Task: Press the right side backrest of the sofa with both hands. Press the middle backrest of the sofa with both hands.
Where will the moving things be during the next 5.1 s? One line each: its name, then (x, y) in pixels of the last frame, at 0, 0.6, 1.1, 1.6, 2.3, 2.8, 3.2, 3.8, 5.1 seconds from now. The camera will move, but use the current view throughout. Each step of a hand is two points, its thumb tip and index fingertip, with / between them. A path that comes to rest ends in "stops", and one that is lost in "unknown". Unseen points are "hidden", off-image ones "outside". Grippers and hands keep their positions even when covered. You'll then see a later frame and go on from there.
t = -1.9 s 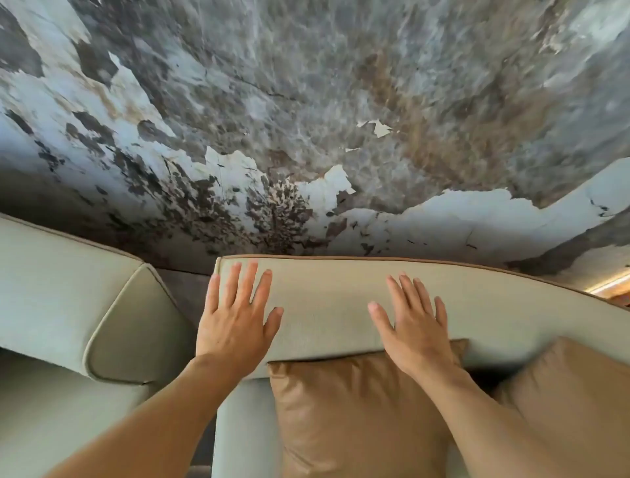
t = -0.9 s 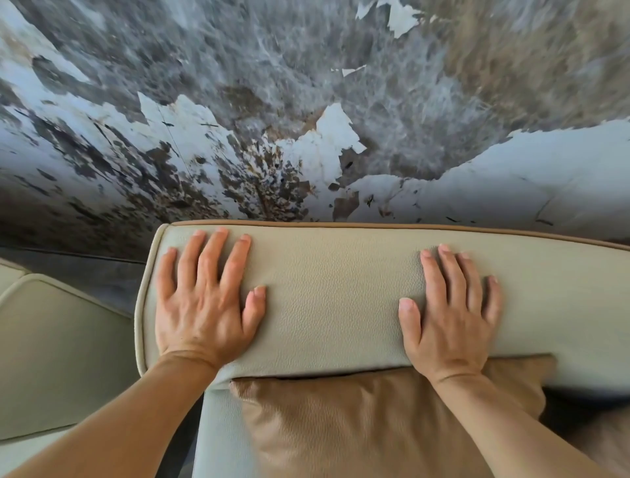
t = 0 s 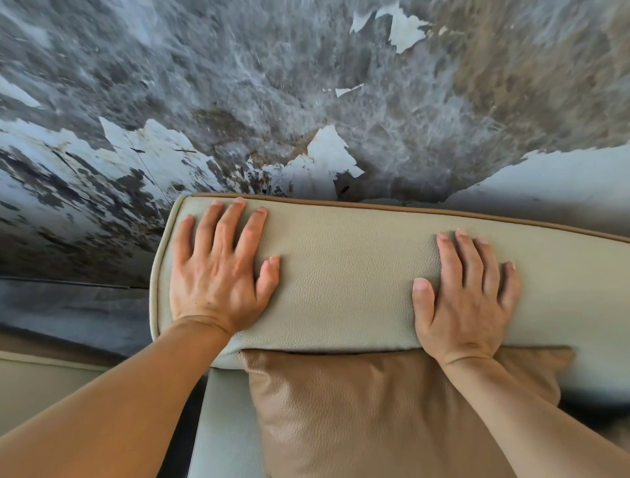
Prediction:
beige curved chaise sofa section: (379, 325) (383, 277) (381, 267) (424, 325) (406, 373) stops
left hand: (271, 251)/(250, 209) (289, 209)/(272, 173) stops
right hand: (424, 270)/(451, 233) (427, 233)/(456, 204) (428, 231)/(456, 204) (424, 236)/(447, 204) unknown

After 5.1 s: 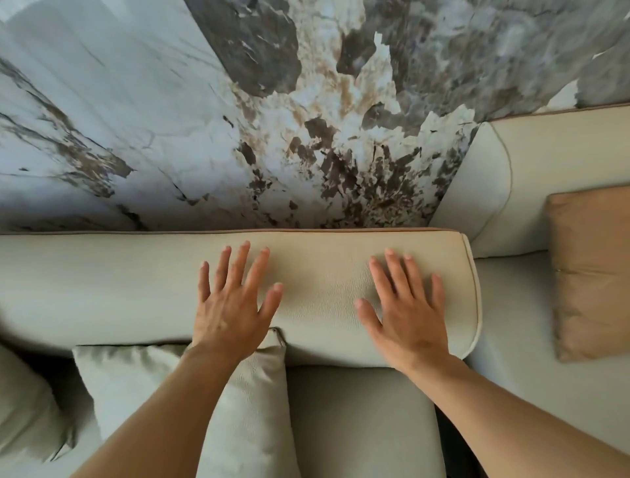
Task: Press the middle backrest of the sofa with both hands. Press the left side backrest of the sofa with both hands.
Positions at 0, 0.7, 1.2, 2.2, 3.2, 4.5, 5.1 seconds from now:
beige sofa section with armrest: (226, 355) (284, 310) (284, 283) (288, 257) (268, 235) (203, 348) (203, 348)
left hand: (277, 286)/(263, 245) (279, 270)/(262, 240) (281, 245)/(264, 218) (281, 212)/(264, 190) (282, 189)/(263, 170) (287, 245)/(264, 220) unknown
right hand: (360, 297)/(375, 257) (360, 282)/(377, 245) (358, 252)/(372, 216) (351, 213)/(361, 183) (344, 184)/(354, 157) (363, 236)/(371, 208) unknown

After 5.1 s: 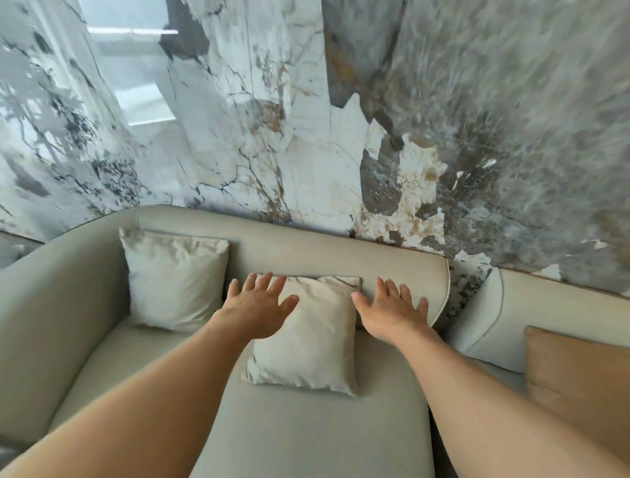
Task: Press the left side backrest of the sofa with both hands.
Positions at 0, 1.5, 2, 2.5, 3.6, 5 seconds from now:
beige sofa section with armrest: (226, 355) (226, 355) (226, 355) (226, 355) (196, 268) (198, 264)
left hand: (286, 295)/(276, 269) outside (95, 189)/(102, 179) (148, 221)/(153, 211) (167, 224)/(164, 210) (173, 219)/(172, 205)
right hand: (353, 290)/(375, 275) (91, 183)/(130, 180) (142, 194)/(171, 193) (171, 226)/(191, 219) (193, 232)/(207, 220) (198, 227)/(213, 217)

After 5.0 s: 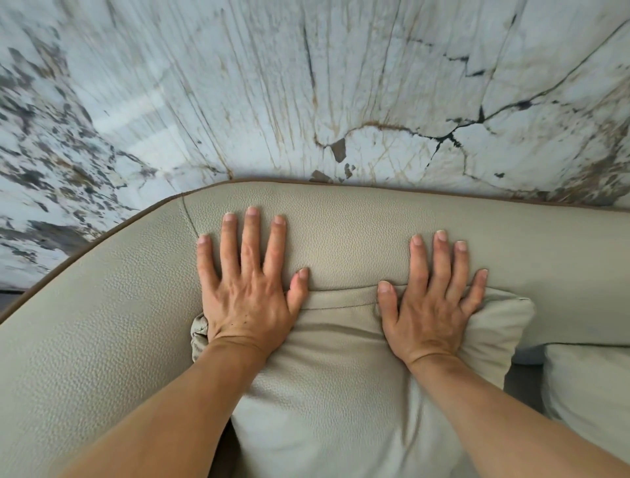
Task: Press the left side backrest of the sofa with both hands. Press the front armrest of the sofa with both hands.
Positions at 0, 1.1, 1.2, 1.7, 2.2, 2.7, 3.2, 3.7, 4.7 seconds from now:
beige sofa section with armrest: (335, 330) outside outside outside outside outside outside outside outside
right hand: (386, 276)/(421, 236) outside unknown

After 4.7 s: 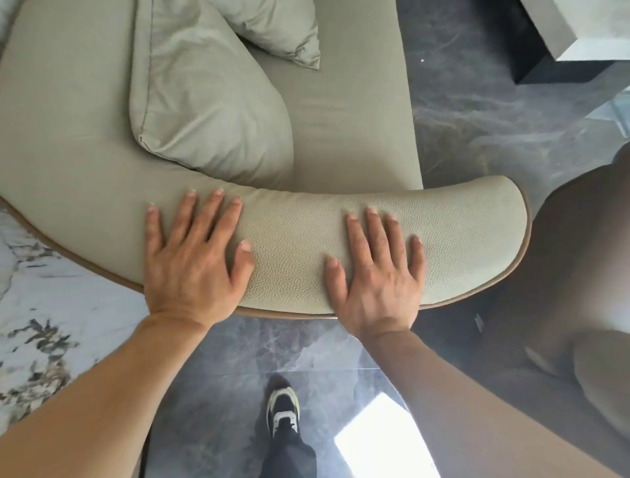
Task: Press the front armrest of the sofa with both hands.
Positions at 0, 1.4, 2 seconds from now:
beige sofa section with armrest: (290, 148) (288, 102) (292, 98)
left hand: (240, 241)/(228, 201) (249, 141)/(239, 112) (249, 142)/(240, 112)
right hand: (335, 254)/(356, 217) (334, 155)/(353, 128) (332, 150)/(352, 128)

